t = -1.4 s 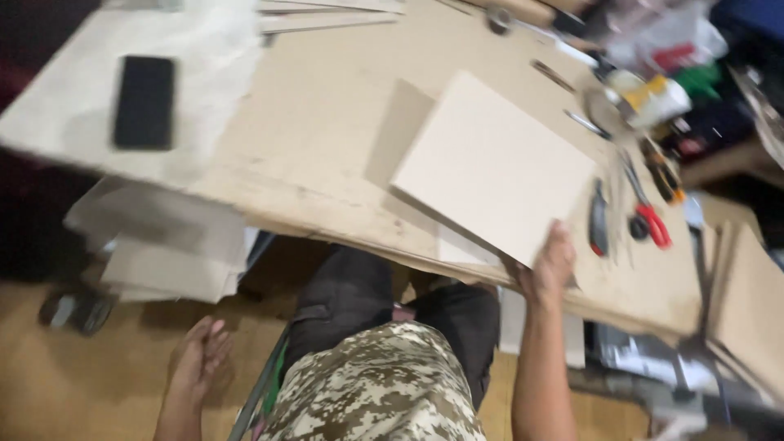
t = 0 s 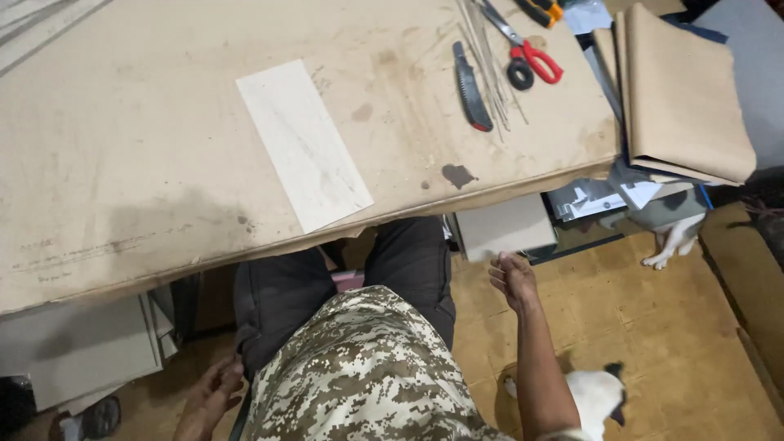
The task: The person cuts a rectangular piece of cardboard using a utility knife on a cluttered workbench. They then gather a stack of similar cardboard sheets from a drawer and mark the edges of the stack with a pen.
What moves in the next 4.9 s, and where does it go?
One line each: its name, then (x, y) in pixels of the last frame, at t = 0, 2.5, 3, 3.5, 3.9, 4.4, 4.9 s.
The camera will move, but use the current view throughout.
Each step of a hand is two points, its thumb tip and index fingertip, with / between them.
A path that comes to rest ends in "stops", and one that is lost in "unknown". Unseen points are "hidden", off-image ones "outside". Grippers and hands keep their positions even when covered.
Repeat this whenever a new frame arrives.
narrow pale cardboard rectangle: (304, 146) (304, 146) (319, 131) (308, 136) stops
stack of cardboard sheets: (86, 349) (129, 416) outside (144, 344) (183, 177) (165, 179) (140, 170)
left hand: (240, 360)/(226, 363) outside outside outside/(144, 417) (40, 315)/(5, 265) (19, 267)/outside outside
right hand: (500, 256)/(499, 265) (362, 283)/(353, 270) (323, 168)/(318, 148) (242, 214)/(242, 204) (330, 163)/(314, 136) (265, 145)/(270, 65) (233, 120)/(238, 91)

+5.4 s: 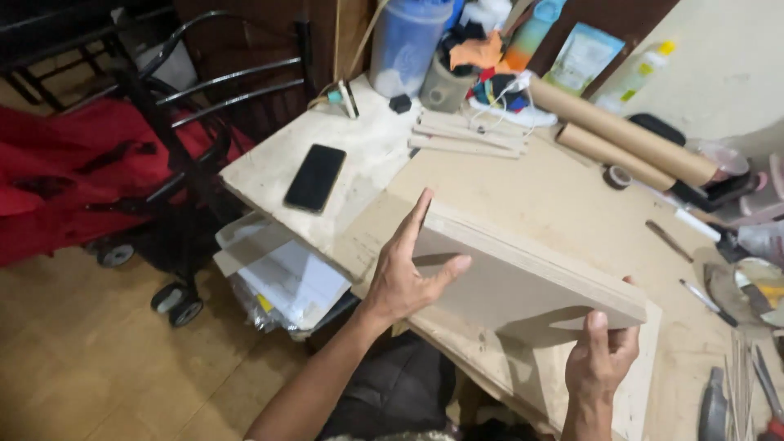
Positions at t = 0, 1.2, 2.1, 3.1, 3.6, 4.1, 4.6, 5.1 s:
stack of cardboard sheets: (529, 279) (512, 275) (527, 280) (500, 276) (499, 279) (508, 272) stops
left hand: (464, 259)/(429, 187) (457, 254)/(429, 197) (452, 252)/(425, 202) (441, 249)/(423, 204) (496, 171)/(506, 162) (548, 272)/(507, 184) (548, 269)/(507, 185) (541, 264)/(508, 187)
right hand: (601, 311)/(627, 281) (591, 322)/(628, 320) (656, 338)/(646, 320) (561, 337)/(587, 309) (465, 343)/(526, 354) (457, 358)/(532, 311) (480, 382)/(532, 316) (526, 379)/(563, 326)

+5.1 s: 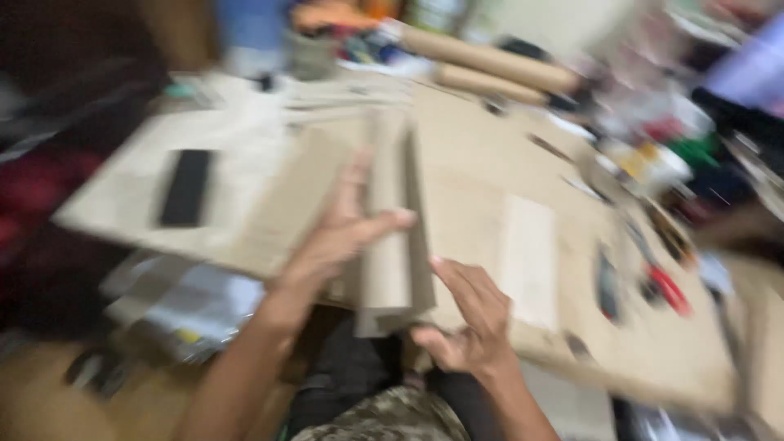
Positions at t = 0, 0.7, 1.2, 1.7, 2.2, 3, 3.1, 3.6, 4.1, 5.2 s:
stack of cardboard sheets: (385, 227) (381, 216) (387, 219) (384, 201) (383, 217) stops
black and silver pen: (587, 191) (587, 191) (585, 188) (591, 198) (515, 252) (447, 241) (448, 238) (456, 203) (447, 259) (509, 257)
cardboard sheet: (419, 227) (438, 271) (438, 271) (438, 271) (438, 271) (438, 271) (438, 271) (438, 271) (438, 271) hidden
left hand: (408, 212)/(365, 146) (394, 207)/(365, 138) (402, 236)/(355, 148) (413, 251)/(362, 163) (409, 249)/(359, 168) (411, 275)/(359, 170) (415, 281)/(363, 171) (413, 279)/(362, 171) (418, 283)/(364, 172) (410, 268)/(358, 170)
right hand: (417, 324)/(439, 263) (584, 281)/(586, 272) (594, 200)/(593, 192) (587, 197)/(585, 201) (519, 246)/(516, 254) (411, 219)/(415, 184) (421, 211)/(417, 194) (499, 181)/(460, 192) (411, 237)/(418, 202) (510, 243)/(505, 262)

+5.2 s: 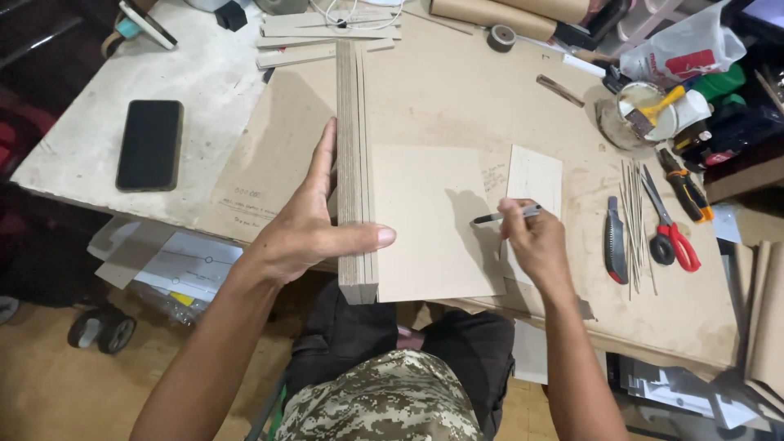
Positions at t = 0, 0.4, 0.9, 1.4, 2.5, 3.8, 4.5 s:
black and silver pen: (506, 216) (479, 182) (453, 202) (426, 219) (528, 219) (452, 187) (424, 209)
cardboard sheet: hidden hidden hidden (374, 177) (439, 205) (419, 234) (419, 234)
left hand: (389, 236)/(330, 120) (393, 231)/(332, 119) (400, 250)/(340, 117) (395, 252)/(336, 120) (388, 248)/(327, 121) (390, 246)/(330, 118) (389, 252)/(331, 122)
right hand: (508, 200)/(501, 220) (496, 166)/(474, 177) (427, 160)/(426, 154) (385, 195)/(390, 151) (500, 215)/(500, 219) (437, 145)/(428, 144) (382, 182)/(391, 138)

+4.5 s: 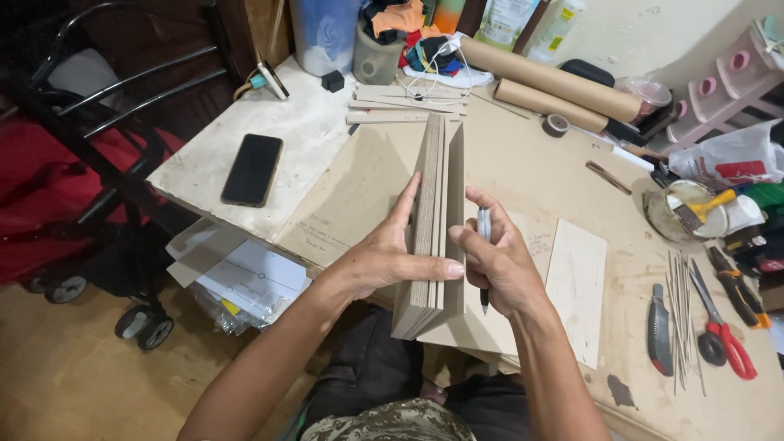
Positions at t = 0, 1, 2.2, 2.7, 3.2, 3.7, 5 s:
black and silver pen: (484, 260) (528, 255) (508, 213) (484, 263) (563, 295) (565, 269) (484, 262)
cardboard sheet: (456, 224) (478, 246) (486, 279) (486, 279) hidden hidden hidden
cardboard sheet: hidden hidden hidden (446, 226) (482, 271) stops
left hand: (459, 287)/(419, 175) (460, 277)/(417, 173) (457, 278)/(419, 171) (459, 280)/(418, 174) (455, 274)/(415, 174) stops
right hand: (453, 230)/(462, 196) (512, 250)/(511, 223) (545, 202)/(516, 206) (455, 232)/(464, 202) (543, 288)/(541, 286) (563, 253)/(553, 264) (455, 235)/(461, 212)

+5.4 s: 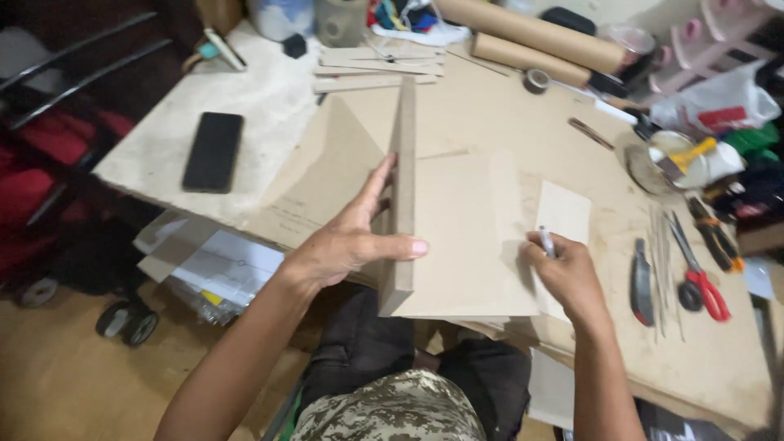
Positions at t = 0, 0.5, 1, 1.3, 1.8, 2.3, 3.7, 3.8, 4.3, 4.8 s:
black and silver pen: (548, 246) (530, 233) (479, 179) (505, 197) (462, 235) (480, 234) (492, 150) (516, 142) (456, 220) (454, 220)
cardboard sheet: hidden hidden hidden hidden (422, 200) (432, 208) (466, 244) stops
right hand: (528, 246)/(527, 240) (542, 217)/(527, 229) (511, 165)/(480, 169) (502, 171)/(488, 171) (423, 209)/(438, 165) (451, 215)/(456, 180) (523, 138)/(495, 147) (539, 126)/(511, 139) (420, 202)/(433, 157) (422, 203)/(429, 158)

